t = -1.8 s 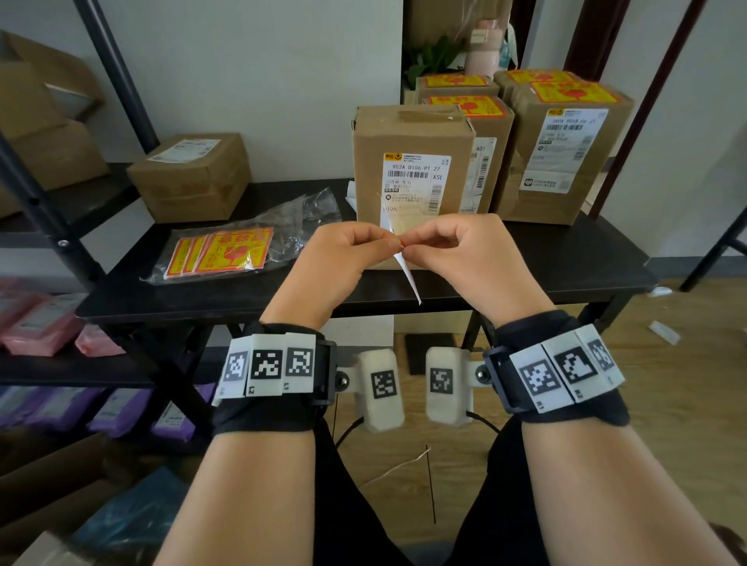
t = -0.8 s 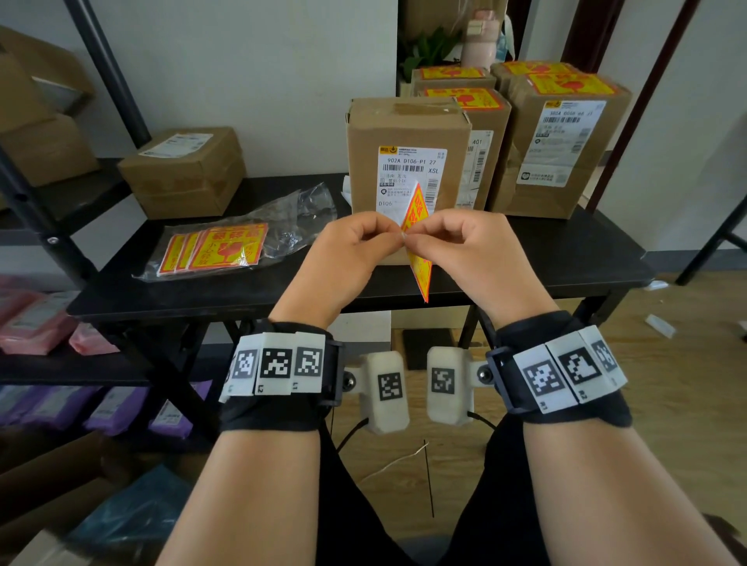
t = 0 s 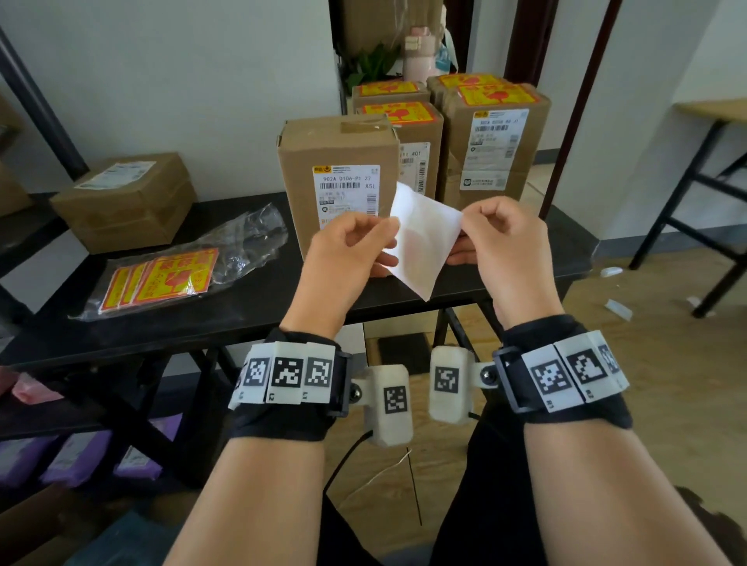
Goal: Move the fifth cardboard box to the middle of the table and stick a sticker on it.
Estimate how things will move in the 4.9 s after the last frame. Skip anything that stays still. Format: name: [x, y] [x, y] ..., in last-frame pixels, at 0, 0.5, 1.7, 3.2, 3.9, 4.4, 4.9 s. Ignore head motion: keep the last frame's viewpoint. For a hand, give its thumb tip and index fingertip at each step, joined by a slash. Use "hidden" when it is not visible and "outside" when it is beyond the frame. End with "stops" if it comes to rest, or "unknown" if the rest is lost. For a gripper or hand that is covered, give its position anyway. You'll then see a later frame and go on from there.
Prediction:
yellow and red fragile sticker: [428, 237] [508, 226] [551, 199] [395, 80] [339, 110] [335, 118] [335, 120]
white sticker backing paper: [403, 239] [454, 232] [401, 249] stops
left hand: [393, 222]/[389, 227] [437, 229]/[430, 215] [478, 229]/[492, 222] [360, 59]/[375, 52] [307, 91]/[283, 80] [305, 103]/[283, 92] [311, 110]/[288, 99]
right hand: [464, 211]/[459, 210] [557, 205]/[549, 202] [591, 191]/[588, 183] [441, 87]/[433, 101] [374, 96]/[383, 124] [370, 105]/[377, 128] [368, 109]/[374, 124]

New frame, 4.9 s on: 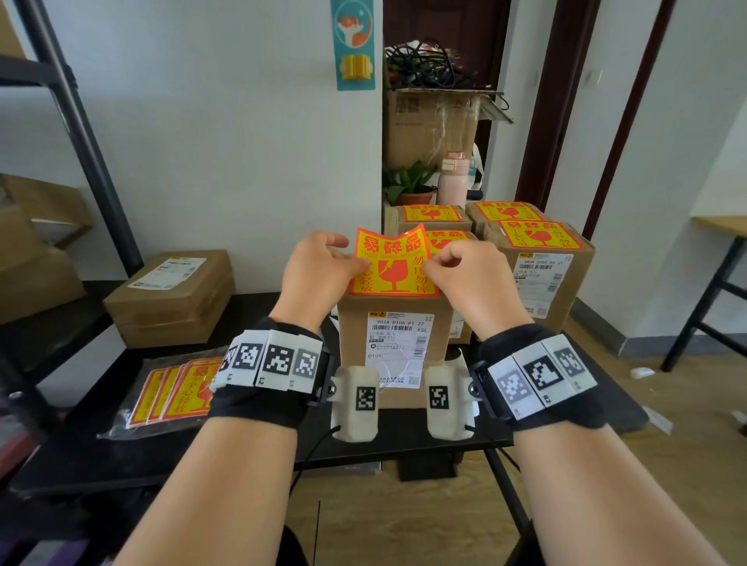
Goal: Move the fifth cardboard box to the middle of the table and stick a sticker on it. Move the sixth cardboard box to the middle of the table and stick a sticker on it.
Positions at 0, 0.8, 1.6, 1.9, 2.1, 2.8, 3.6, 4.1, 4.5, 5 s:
cardboard box with white shipping label: [396, 329] [396, 329] [396, 329] [396, 329] [394, 331] [339, 227] [298, 231] [319, 252] [344, 250] [336, 249]
yellow and red fragile sticker: [392, 263] [396, 277] [391, 275] [392, 274] [393, 273] [342, 167] [298, 196] [319, 217] [344, 213] [349, 215]
left hand: [370, 254]/[348, 238] [374, 264]/[392, 258] [382, 270]/[379, 248] [382, 268]/[380, 245] [379, 263]/[348, 252] [300, 162]/[295, 160] [270, 205]/[281, 210] [287, 225]/[280, 220] [315, 232]/[310, 223] [227, 244]/[220, 229]
right hand: [426, 258]/[429, 270] [416, 267]/[396, 252] [399, 268]/[403, 247] [399, 269]/[405, 247] [415, 257]/[434, 237] [379, 170]/[394, 168] [329, 212]/[324, 193] [346, 230]/[343, 214] [372, 228]/[367, 221] [308, 211]/[300, 200]

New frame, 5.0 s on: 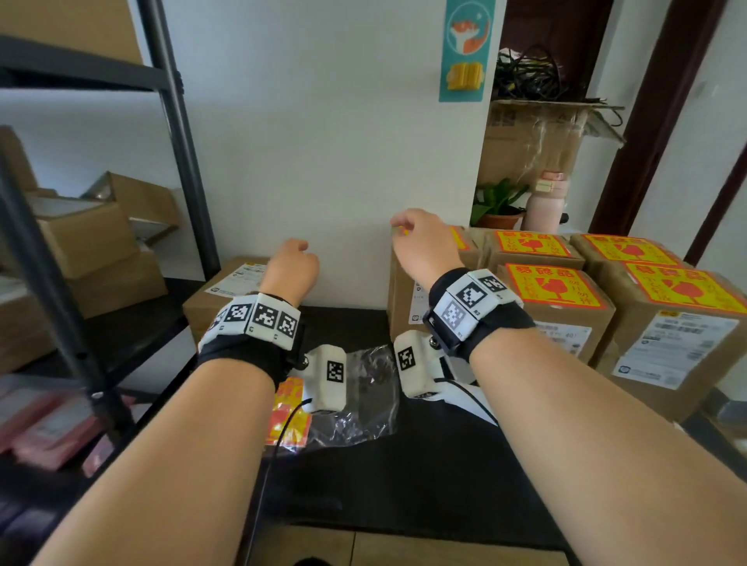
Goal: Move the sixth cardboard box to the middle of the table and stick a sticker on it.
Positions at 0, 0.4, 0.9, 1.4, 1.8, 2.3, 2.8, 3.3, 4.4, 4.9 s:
taped cardboard box with white shipping label: [224, 294] [224, 294] [248, 302] [275, 245] [357, 246] [483, 376] [508, 419] [520, 393] stops
left hand: [310, 261]/[303, 243] [213, 292]/[208, 288] [207, 304]/[201, 302] [245, 263]/[236, 259] [306, 271]/[298, 278] [426, 406]/[420, 387] [452, 438]/[442, 426] [430, 400]/[415, 388] [266, 417]/[252, 386] [268, 415]/[259, 389]
right hand: [401, 234]/[392, 220] [282, 282]/[290, 291] [271, 300]/[276, 325] [309, 257]/[317, 265] [398, 305]/[393, 283] [528, 440]/[539, 415] [537, 475]/[550, 460] [541, 432]/[551, 439] [326, 418]/[328, 406] [307, 414]/[312, 417]

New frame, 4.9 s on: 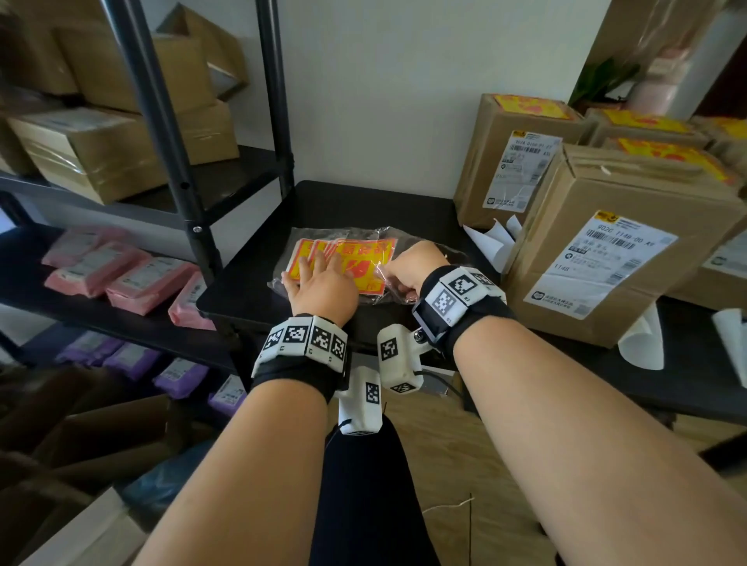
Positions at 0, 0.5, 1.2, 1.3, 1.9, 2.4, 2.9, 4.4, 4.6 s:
yellow and red fragile sticker: [364, 264] [414, 237] [512, 217] [533, 241] [649, 297] [699, 317] [696, 327] [703, 320] [730, 324]
left hand: [346, 269]/[335, 249] [354, 278]/[347, 251] [409, 197]/[410, 172] [446, 200]/[449, 165] [585, 263]/[577, 260] [640, 282]/[646, 289] [642, 292]/[649, 299] [630, 294]/[626, 279] [613, 285]/[611, 266]
right hand: [384, 270]/[392, 271] [432, 237]/[423, 241] [564, 209]/[549, 193] [587, 225]/[570, 212] [684, 278]/[706, 244] [650, 306]/[650, 294] [664, 312]/[662, 301] [742, 312]/[732, 307] outside

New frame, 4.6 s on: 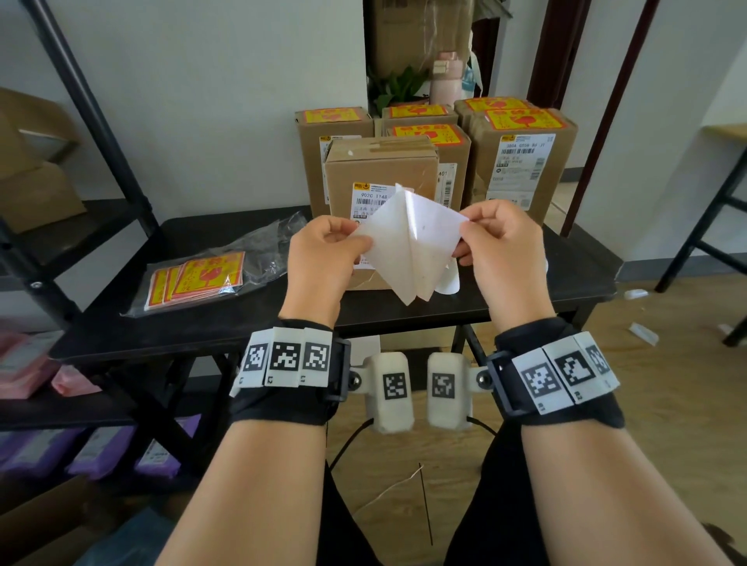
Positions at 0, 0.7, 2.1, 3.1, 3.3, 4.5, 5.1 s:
yellow and red fragile sticker: [434, 239] [551, 233] [536, 244] [468, 235] [447, 189] [382, 125] [380, 129]
white sticker backing paper: [389, 245] [413, 235] [466, 245] stops
left hand: [367, 234]/[361, 221] [389, 234]/[394, 219] [506, 224]/[512, 213] [427, 216]/[432, 224] [404, 184]/[411, 190] [351, 123]/[344, 143] [349, 129]/[349, 142]
right hand: [468, 223]/[459, 216] [599, 245]/[605, 223] [569, 221]/[566, 207] [513, 181]/[517, 177] [493, 179]/[500, 170] [416, 121]/[420, 142] [413, 129]/[414, 139]

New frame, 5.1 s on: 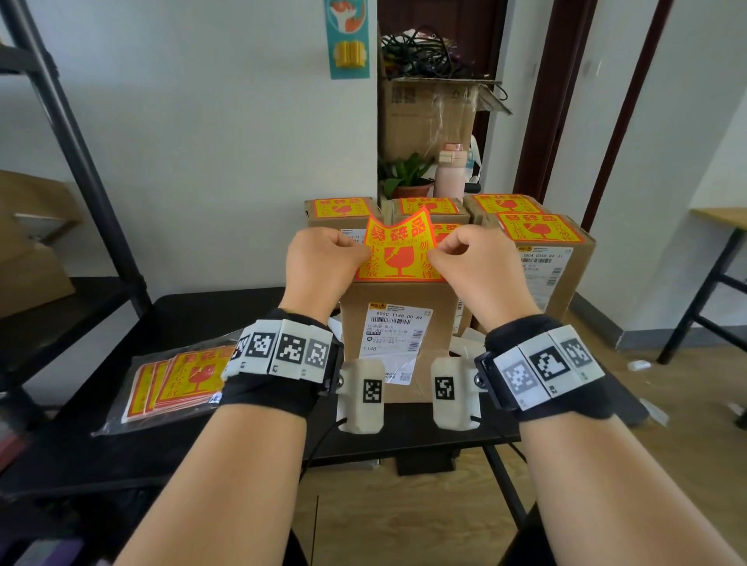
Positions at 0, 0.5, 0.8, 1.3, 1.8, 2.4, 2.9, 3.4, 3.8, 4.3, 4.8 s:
taped cardboard box with white shipping label: [397, 326] [397, 326] [397, 326] [397, 326] [397, 326] [397, 326] [394, 333] [301, 227] [224, 224] [245, 236] [263, 249]
yellow and red fragile sticker: [399, 247] [398, 251] [400, 258] [402, 263] [400, 263] [398, 262] [394, 262] [302, 144] [225, 171] [244, 199] [257, 205]
left hand: [366, 243]/[365, 255] [371, 255]/[364, 257] [366, 253]/[347, 231] [366, 247]/[385, 243] [382, 249]/[388, 238] [379, 244]/[372, 221] [354, 259]/[345, 286] [236, 146]/[247, 174] [171, 181]/[194, 207] [216, 211]/[227, 217] [245, 226]/[222, 215]
right hand: [433, 248]/[434, 258] [428, 256]/[438, 264] [433, 255]/[438, 231] [435, 251]/[411, 243] [415, 255]/[410, 238] [426, 246]/[428, 230] [438, 260]/[449, 264] [355, 166]/[372, 162] [281, 209]/[262, 198] [282, 232]/[289, 210] [281, 241]/[291, 217]

